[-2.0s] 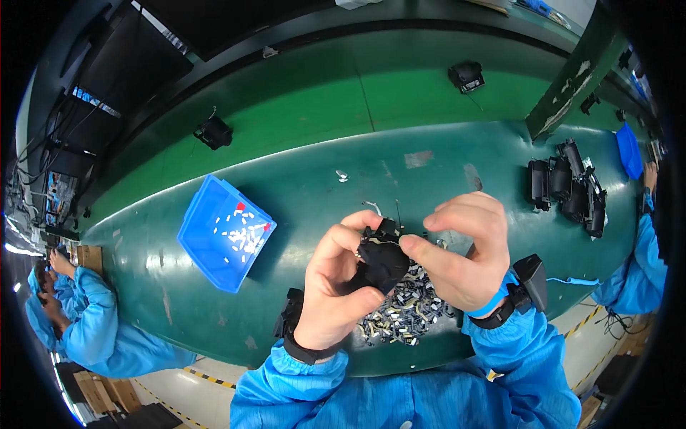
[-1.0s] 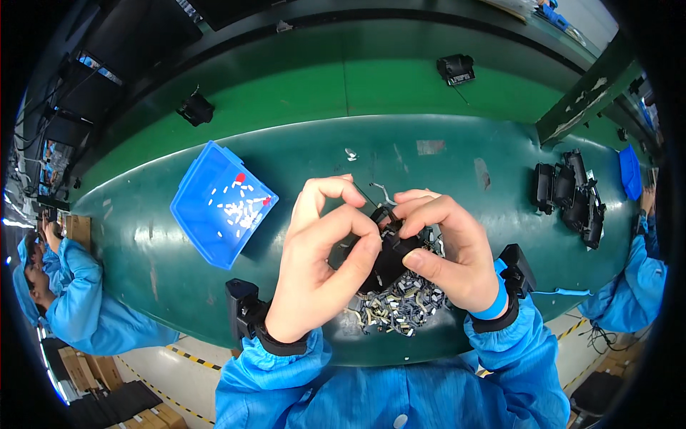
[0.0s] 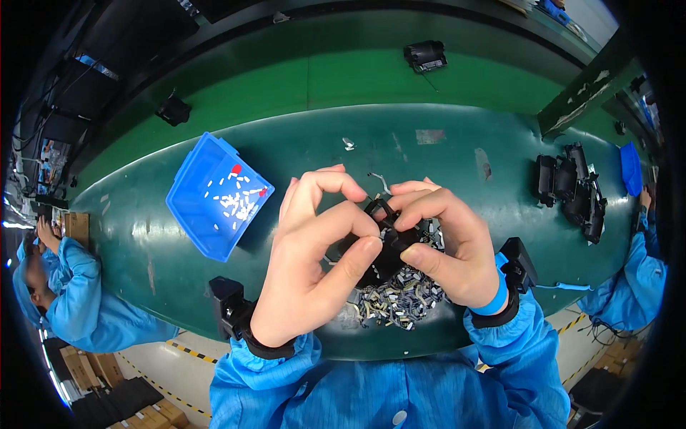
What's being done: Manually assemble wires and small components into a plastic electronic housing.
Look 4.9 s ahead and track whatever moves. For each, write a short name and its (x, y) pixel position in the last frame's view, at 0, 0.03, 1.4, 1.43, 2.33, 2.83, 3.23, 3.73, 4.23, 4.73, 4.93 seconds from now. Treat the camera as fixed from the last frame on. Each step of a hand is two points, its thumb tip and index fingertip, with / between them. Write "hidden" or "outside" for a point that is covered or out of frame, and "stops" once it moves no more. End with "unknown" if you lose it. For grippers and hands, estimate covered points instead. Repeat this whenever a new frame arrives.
black plastic housing: (384, 245) (384, 245) (385, 238) (385, 238) (391, 235) (355, 178) (376, 46) (354, 48) (316, 55) stops
black plastic housing: (426, 56) (426, 56) (426, 56) (426, 56) (426, 56) (426, 56) (426, 56) (283, 63) (426, 156) (446, 169) (446, 169)
thin beige flex cable: (385, 228) (385, 229) (387, 229) (387, 229) hidden hidden hidden hidden (329, 37) stops
thin beige flex cable: hidden hidden hidden hidden hidden hidden hidden hidden (378, 216) (369, 216) (403, 225)
left hand: (374, 250)/(368, 243) (374, 250)/(369, 244) (371, 244)/(363, 233) (368, 244)/(360, 234) (356, 244)/(363, 238) (344, 205)/(332, 172) (300, 198)/(290, 168) (338, 193)/(335, 178) (364, 223)/(356, 215) (353, 221)/(352, 217) (359, 233)/(366, 224)
right hand: (400, 259)/(398, 230) (400, 258)/(398, 230) (403, 256)/(404, 229) (403, 258)/(403, 231) (394, 261)/(401, 216) (386, 198)/(377, 150) (382, 46)/(391, 26) (289, 74)/(306, 45) (435, 178)/(435, 120) (371, 252)/(380, 228) (368, 246)/(375, 225)

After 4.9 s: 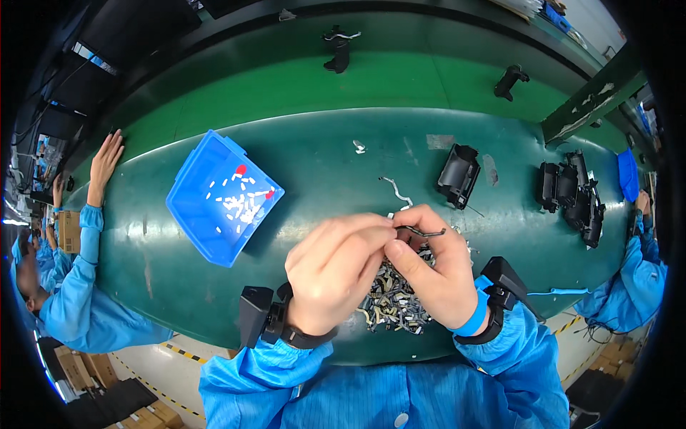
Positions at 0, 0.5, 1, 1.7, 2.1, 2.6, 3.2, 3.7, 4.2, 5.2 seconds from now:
black plastic housing: (459, 176) (459, 176) (459, 176) (459, 176) (459, 176) (459, 176) (482, 152) (482, 151) (467, 158) (446, 212)
thin beige flex cable: (419, 231) (427, 206) (404, 226) (436, 206) (421, 208) (408, 235) (347, 210) (342, 193) (413, 174) (432, 174)
left hand: (374, 238)/(384, 229) (385, 242)/(397, 233) (390, 242)/(391, 228) (205, 187)/(201, 187) (308, 211)/(307, 192) (389, 264)/(401, 257) (333, 213)/(329, 210) (330, 208)/(330, 194) (339, 229)/(377, 181) (369, 240)/(419, 190)
right hand: (384, 251)/(391, 229) (406, 237)/(406, 229) (407, 247)/(410, 240) (425, 228)/(429, 225) (428, 224)/(429, 242) (420, 238)/(421, 262) (479, 178)/(495, 172) (477, 163)/(501, 137) (463, 191)/(482, 125) (408, 251)/(466, 175)

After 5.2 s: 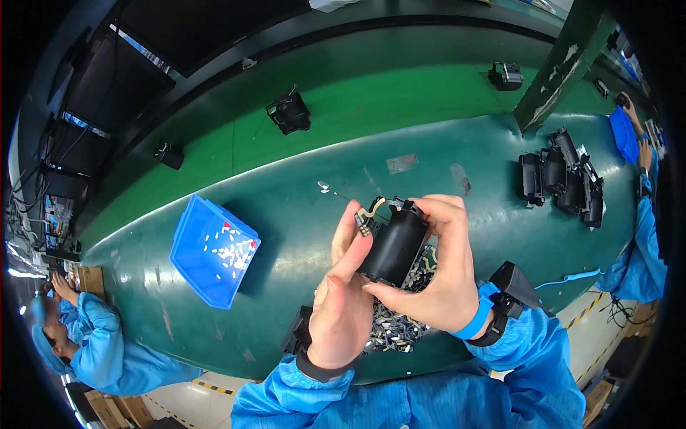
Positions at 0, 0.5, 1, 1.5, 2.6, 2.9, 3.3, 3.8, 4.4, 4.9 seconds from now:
black plastic housing: (393, 245) (389, 247) (390, 244) (397, 228) (376, 247) (375, 250) (365, 255) (367, 263) (381, 270) (365, 268)
thin beige flex cable: (372, 211) (371, 216) (382, 214) (393, 212) (361, 214) (360, 221) (371, 234) (382, 249) (386, 245) (372, 250)
right hand: (375, 280)/(413, 202) (373, 284)/(409, 206) (372, 284)/(411, 204) (386, 264)/(423, 189) (376, 287)/(395, 202) (375, 293)/(392, 202) (375, 287)/(376, 223) (410, 250)/(399, 228) (418, 242)/(413, 237) (398, 268)/(398, 232)

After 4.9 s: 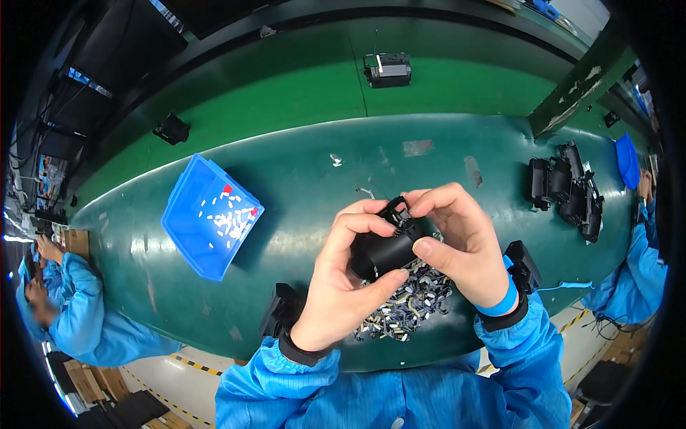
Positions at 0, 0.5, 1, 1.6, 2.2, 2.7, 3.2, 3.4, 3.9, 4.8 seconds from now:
black plastic housing: (389, 242) (367, 251) (364, 264) (370, 265) (375, 237) (381, 59) (347, 58) (327, 59) stops
black plastic housing: (387, 70) (387, 70) (387, 70) (387, 70) (387, 70) (387, 70) (273, 94) (321, 103) (429, 171) (429, 171)
thin beige flex cable: (401, 222) (379, 238) (378, 243) (376, 248) hidden hidden (336, 48) stops
left hand: (405, 277)/(390, 229) (378, 244)/(376, 243) (374, 256)/(367, 249) (353, 248)/(352, 231) (368, 237)/(382, 222) (304, 214)/(300, 181) (363, 234)/(363, 211) (375, 223)/(382, 198) (362, 216)/(359, 211) (379, 246)/(367, 230)
right hand: (412, 250)/(416, 213) (398, 264)/(402, 232) (399, 273)/(398, 253) (401, 272)/(400, 257) (406, 243)/(405, 208) (386, 54)/(392, 36) (289, 97)/(293, 78) (344, 101)/(350, 87) (457, 160)/(470, 131) (392, 248)/(398, 234)

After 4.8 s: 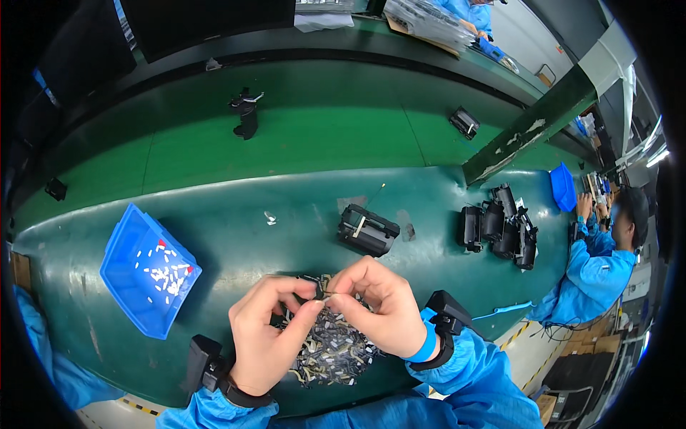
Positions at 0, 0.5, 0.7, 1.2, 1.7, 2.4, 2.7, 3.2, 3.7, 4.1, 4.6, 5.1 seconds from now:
black plastic housing: (464, 122) (464, 122) (464, 122) (464, 122) (464, 122) (464, 122) (464, 122) (395, 111) (376, 195) (301, 307) (329, 277) (338, 281)
thin beige flex cable: (326, 292) (337, 291) (350, 289) (342, 296) (350, 282) (337, 305) (310, 319) (271, 274) (209, 263) (223, 256) (271, 258) (321, 263)
left hand: (318, 304)/(305, 289) (309, 307)/(301, 297) (314, 301)/(310, 291) (307, 307)/(311, 299) (130, 263)/(129, 261) (313, 328)/(322, 325) (308, 340)/(314, 334) (260, 286)/(253, 283) (273, 315)/(198, 290) (283, 304)/(211, 277) (245, 364)/(242, 269) (278, 350)/(314, 281)
right hand: (331, 304)/(335, 291) (324, 312)/(327, 300) (325, 309)/(327, 298) (322, 312)/(324, 305) (328, 304)/(331, 299) (343, 318)/(335, 325) (352, 318)/(349, 320) (408, 118)/(388, 90) (410, 170)/(381, 198) (321, 320)/(338, 240) (319, 306)/(361, 242) (316, 316)/(370, 251)

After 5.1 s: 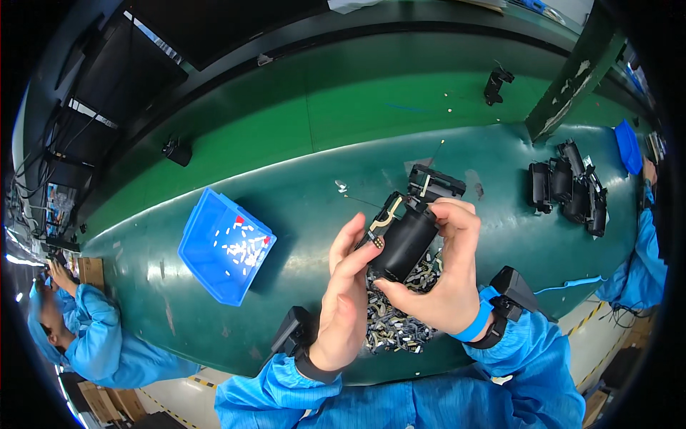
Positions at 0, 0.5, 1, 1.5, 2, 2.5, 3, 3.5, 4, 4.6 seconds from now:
black plastic housing: (402, 237) (412, 225) (390, 236) (378, 254) (373, 259) (369, 262) (374, 252) (364, 266) (390, 276) (366, 274)
thin beige flex cable: (385, 220) (392, 214) (370, 220) (367, 221) (368, 223) (366, 231) (373, 235) (388, 250) (398, 249) (386, 248)
left hand: (340, 305)/(380, 240) (322, 309)/(385, 238) (306, 305)/(357, 241) (325, 290)/(363, 242) (338, 278)/(359, 247) (345, 266)/(361, 248) (339, 287)/(375, 250) (396, 291)/(357, 250) (404, 311)/(385, 260) (400, 300)/(376, 256)
right hand: (384, 278)/(434, 207) (394, 265)/(441, 196) (393, 273)/(408, 203) (380, 294)/(396, 210) (379, 299)/(389, 215) (377, 303)/(382, 220) (386, 283)/(383, 228) (394, 299)/(398, 217) (425, 242)/(418, 231) (398, 278)/(399, 244)

